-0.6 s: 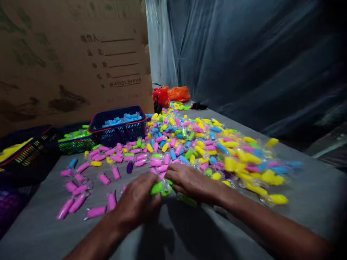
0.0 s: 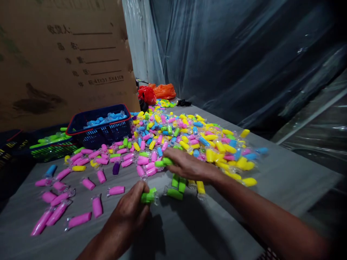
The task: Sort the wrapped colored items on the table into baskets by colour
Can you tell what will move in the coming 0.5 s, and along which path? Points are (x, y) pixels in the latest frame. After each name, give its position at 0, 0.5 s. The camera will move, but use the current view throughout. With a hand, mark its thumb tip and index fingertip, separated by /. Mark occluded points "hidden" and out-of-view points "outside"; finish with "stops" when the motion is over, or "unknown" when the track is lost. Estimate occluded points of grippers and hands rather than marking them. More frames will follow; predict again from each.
bunch of green wrapped items: (149, 196) (180, 184)
left hand: (143, 205)/(149, 200) (174, 202)/(177, 200)
right hand: (169, 167)/(165, 165) (191, 187)/(177, 181)

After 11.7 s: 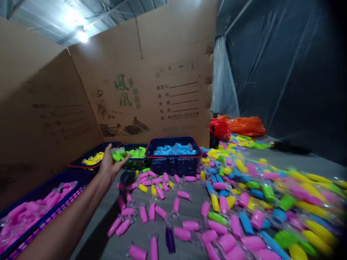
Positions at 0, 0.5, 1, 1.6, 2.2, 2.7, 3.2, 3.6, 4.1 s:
green wrapped item: hidden hidden (228, 219) (218, 203) (244, 257) outside (277, 257) hidden hidden
green wrapped item: hidden hidden hidden hidden hidden (296, 200) (296, 201) (315, 202) hidden
left hand: (113, 146)/(117, 146) (117, 143)/(120, 144) (229, 223)/(232, 228) (222, 213)/(225, 208) (249, 242)/(251, 246) outside outside (309, 255)/(302, 242) (261, 202)/(256, 194)

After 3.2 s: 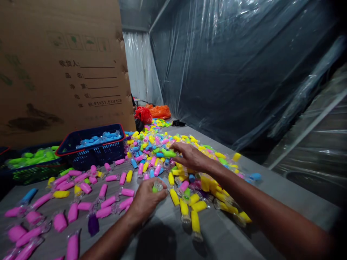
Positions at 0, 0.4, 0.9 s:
left hand: (167, 192)/(167, 189) (172, 178)/(172, 174) (156, 162)/(155, 158)
right hand: (175, 156)/(171, 151) (182, 152)/(179, 150) (170, 152)/(173, 154)

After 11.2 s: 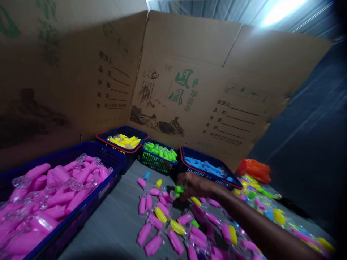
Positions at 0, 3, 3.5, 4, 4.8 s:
bunch of green wrapped items: (178, 191) outside hidden hidden hidden
pile of mixed-colour wrapped items: (268, 211) (268, 211) (268, 211) outside outside
right hand: (181, 197)/(178, 191) outside unknown

